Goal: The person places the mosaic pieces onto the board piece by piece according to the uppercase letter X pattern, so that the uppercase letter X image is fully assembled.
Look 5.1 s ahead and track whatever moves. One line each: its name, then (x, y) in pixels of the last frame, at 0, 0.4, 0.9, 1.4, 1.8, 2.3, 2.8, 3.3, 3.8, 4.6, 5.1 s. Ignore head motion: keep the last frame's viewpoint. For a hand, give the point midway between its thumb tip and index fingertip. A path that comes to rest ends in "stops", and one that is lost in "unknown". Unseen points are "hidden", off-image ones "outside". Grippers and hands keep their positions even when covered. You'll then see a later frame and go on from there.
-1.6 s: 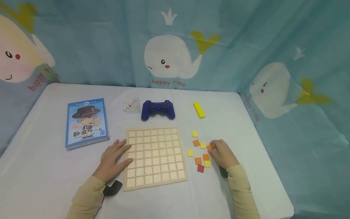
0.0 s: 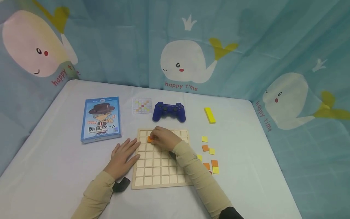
yellow square tile: (215, 170) (215, 170) (215, 170) (215, 170) (215, 170) (218, 169) (211, 158) (187, 141) (178, 139) stops
right hand: (146, 141) (145, 142) (148, 140) (206, 160) (212, 172) (215, 172) (209, 163) (185, 144) (177, 141) (175, 141) (179, 140)

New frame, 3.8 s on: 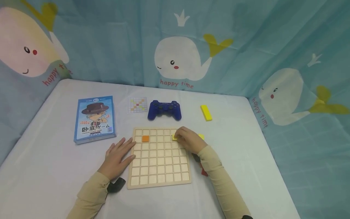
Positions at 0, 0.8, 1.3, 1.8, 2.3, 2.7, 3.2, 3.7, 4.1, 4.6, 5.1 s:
yellow square tile: (208, 149) (208, 149) (208, 149) (208, 149) (208, 148) (208, 153) (207, 152) (206, 151) (201, 146) (163, 142) (152, 146)
left hand: (130, 150) (134, 144) stops
right hand: (173, 139) (171, 140) (175, 139) (209, 155) (206, 151) (207, 150) (207, 154) (205, 154) (199, 152) (161, 145) (148, 148)

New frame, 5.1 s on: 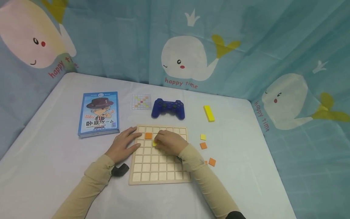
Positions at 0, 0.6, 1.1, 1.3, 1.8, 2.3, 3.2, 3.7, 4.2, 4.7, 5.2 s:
yellow square tile: (203, 137) (203, 137) (203, 137) (203, 137) (203, 136) (202, 137) (171, 143) stops
right hand: (151, 146) (151, 145) (165, 138) (186, 136) (202, 139) (199, 139) (169, 145) (167, 146) (168, 145) (167, 145) (194, 149)

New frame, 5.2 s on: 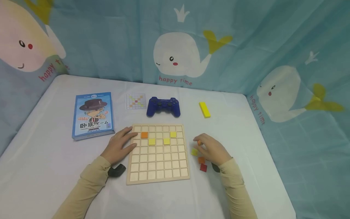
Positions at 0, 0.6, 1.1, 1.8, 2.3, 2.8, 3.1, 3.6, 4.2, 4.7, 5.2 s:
orange square tile: hidden (209, 157) (204, 154) (168, 145) (160, 149) stops
left hand: (131, 140) (131, 155) stops
right hand: (191, 146) (208, 160) (204, 158) (166, 149) (157, 152) (157, 151) (157, 151) (172, 145) (204, 164) (202, 170) (202, 170)

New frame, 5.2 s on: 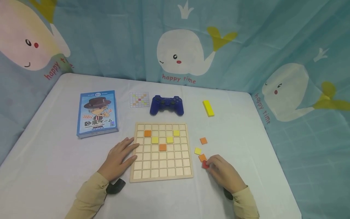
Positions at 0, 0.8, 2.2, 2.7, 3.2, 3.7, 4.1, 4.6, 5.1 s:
red square tile: (205, 164) (167, 153) (154, 156) stops
orange square tile: (203, 141) (203, 141) (203, 141) (203, 141) (204, 141) (204, 141) (197, 142) (178, 154) (171, 155)
right hand: (205, 169) (165, 156) (151, 159) (166, 151) (200, 141) (201, 143) (196, 146) (176, 158) (167, 158)

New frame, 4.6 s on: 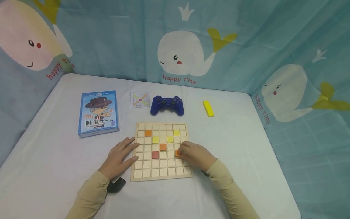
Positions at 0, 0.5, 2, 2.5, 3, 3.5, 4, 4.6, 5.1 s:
orange square tile: (178, 153) (171, 155) (171, 155) (171, 155) (171, 155) (171, 155) hidden hidden hidden
orange square tile: hidden hidden (202, 157) (201, 159) (199, 157) (177, 154) (151, 163) (146, 164) (147, 164)
right hand: (176, 157) (168, 157) (202, 161) (200, 161) (199, 162) (176, 158) (149, 165) (143, 165) (150, 162)

